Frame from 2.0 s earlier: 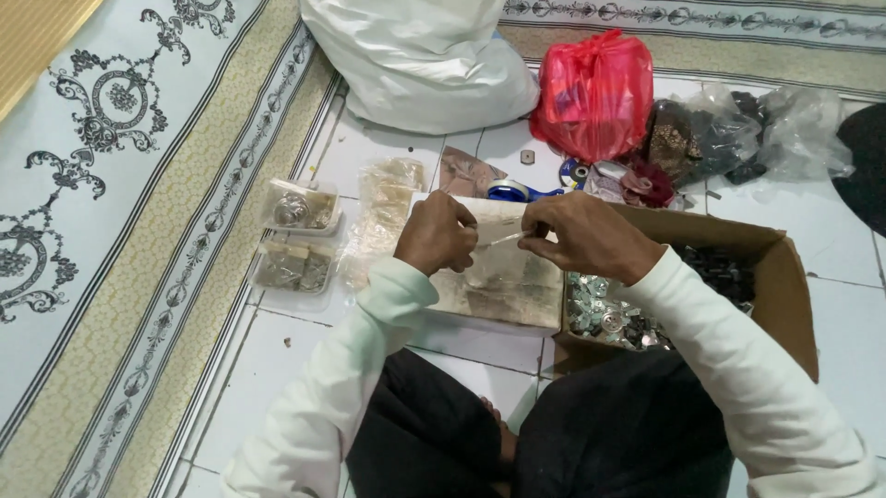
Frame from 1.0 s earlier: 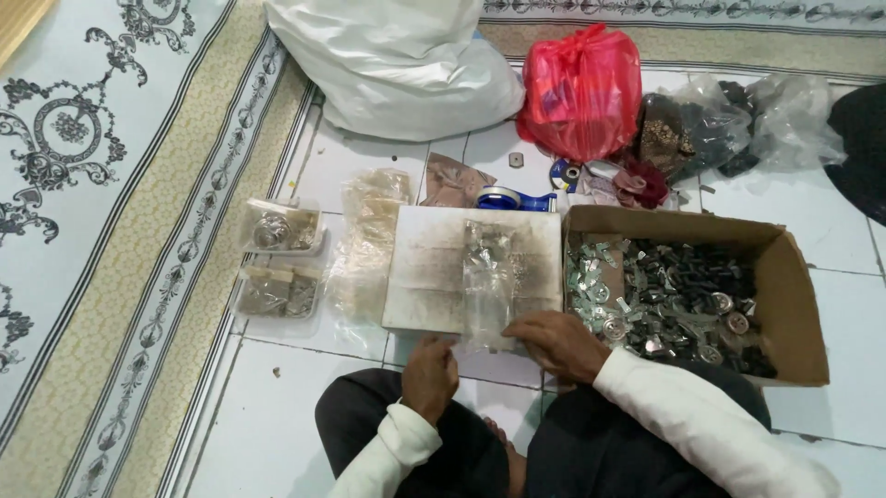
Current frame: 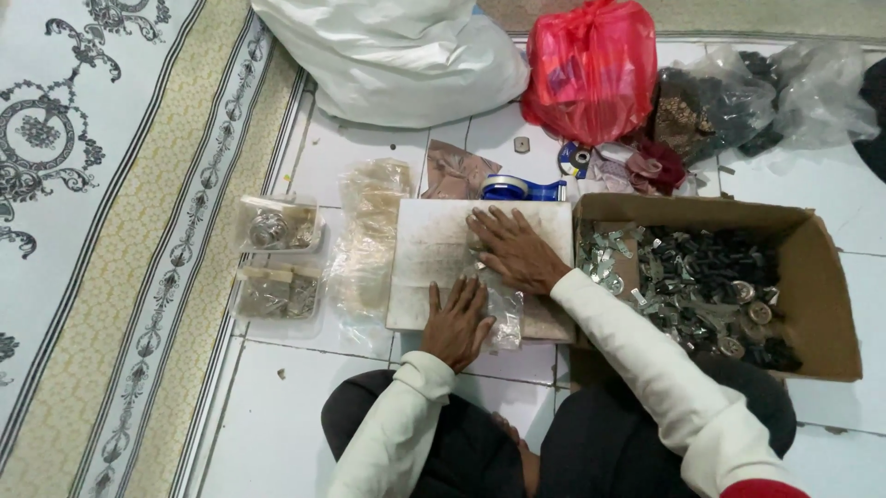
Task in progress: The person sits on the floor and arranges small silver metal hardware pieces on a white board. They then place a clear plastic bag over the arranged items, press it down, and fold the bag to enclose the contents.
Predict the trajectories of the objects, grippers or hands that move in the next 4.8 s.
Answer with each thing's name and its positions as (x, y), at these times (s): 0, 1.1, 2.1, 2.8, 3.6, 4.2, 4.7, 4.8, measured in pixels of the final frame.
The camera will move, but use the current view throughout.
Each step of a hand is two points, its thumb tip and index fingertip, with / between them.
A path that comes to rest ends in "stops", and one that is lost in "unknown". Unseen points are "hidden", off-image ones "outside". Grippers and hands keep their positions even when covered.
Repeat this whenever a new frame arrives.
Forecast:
clear plastic bag of silver hardware: (494, 279) (484, 277) (481, 271) (491, 256) stops
left hand: (496, 318)/(487, 286) (477, 309)/(471, 281) (484, 342)/(492, 323) (466, 308)/(461, 284) (465, 294)/(466, 291) (471, 310)/(468, 306) (467, 294)/(455, 297) (470, 292)/(454, 297)
right hand: (479, 258)/(465, 222) (477, 275)/(473, 238) (493, 288)/(479, 257) (499, 304)/(492, 279) (502, 289)/(504, 277) (497, 306)/(499, 299) (506, 300)/(503, 293) (507, 296)/(505, 292)

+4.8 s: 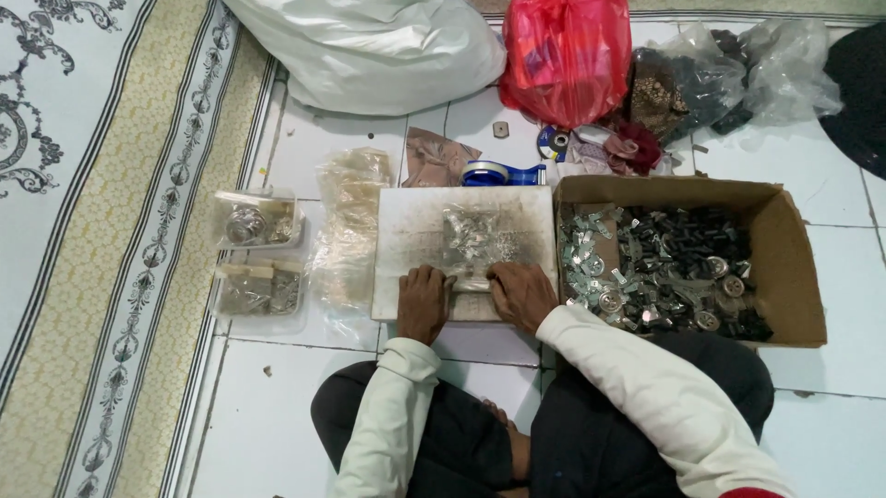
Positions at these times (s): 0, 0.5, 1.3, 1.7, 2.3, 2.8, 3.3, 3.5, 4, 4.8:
left hand: (457, 280)/(441, 286) (457, 288)/(458, 290) (454, 274)/(453, 265) (460, 288)/(458, 282) (455, 259)/(443, 268) (460, 270)/(464, 262) (492, 279)/(483, 254) (492, 280)/(484, 254) (491, 285)/(481, 254) (490, 288)/(482, 255)
right hand: (493, 282)/(491, 278) (492, 287)/(490, 284) (494, 274)/(493, 263) (488, 286)/(489, 274) (486, 253)/(490, 251) (490, 253)/(493, 244) (508, 222)/(506, 221) (543, 167)/(552, 169) (530, 170)/(527, 173) (531, 174)/(555, 175)

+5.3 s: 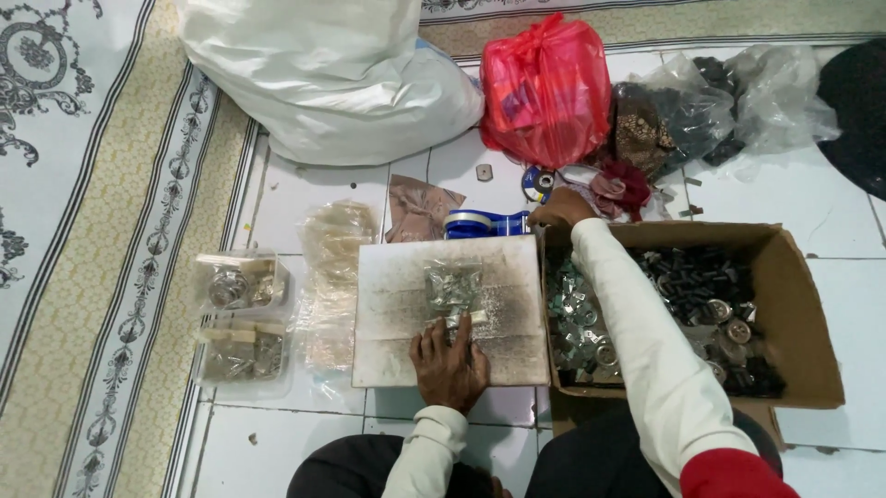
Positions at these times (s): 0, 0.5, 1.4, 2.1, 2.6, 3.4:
left hand: (474, 346)/(466, 313) (474, 345)/(465, 313) (473, 346)/(465, 313) (476, 346)/(465, 324) (477, 345)/(466, 332) (485, 351)/(460, 319)
right hand: (526, 225)/(546, 219) (519, 228)/(550, 190) (501, 214)/(498, 173) (460, 296)/(420, 269) (464, 303)/(424, 271) (444, 274)/(423, 245)

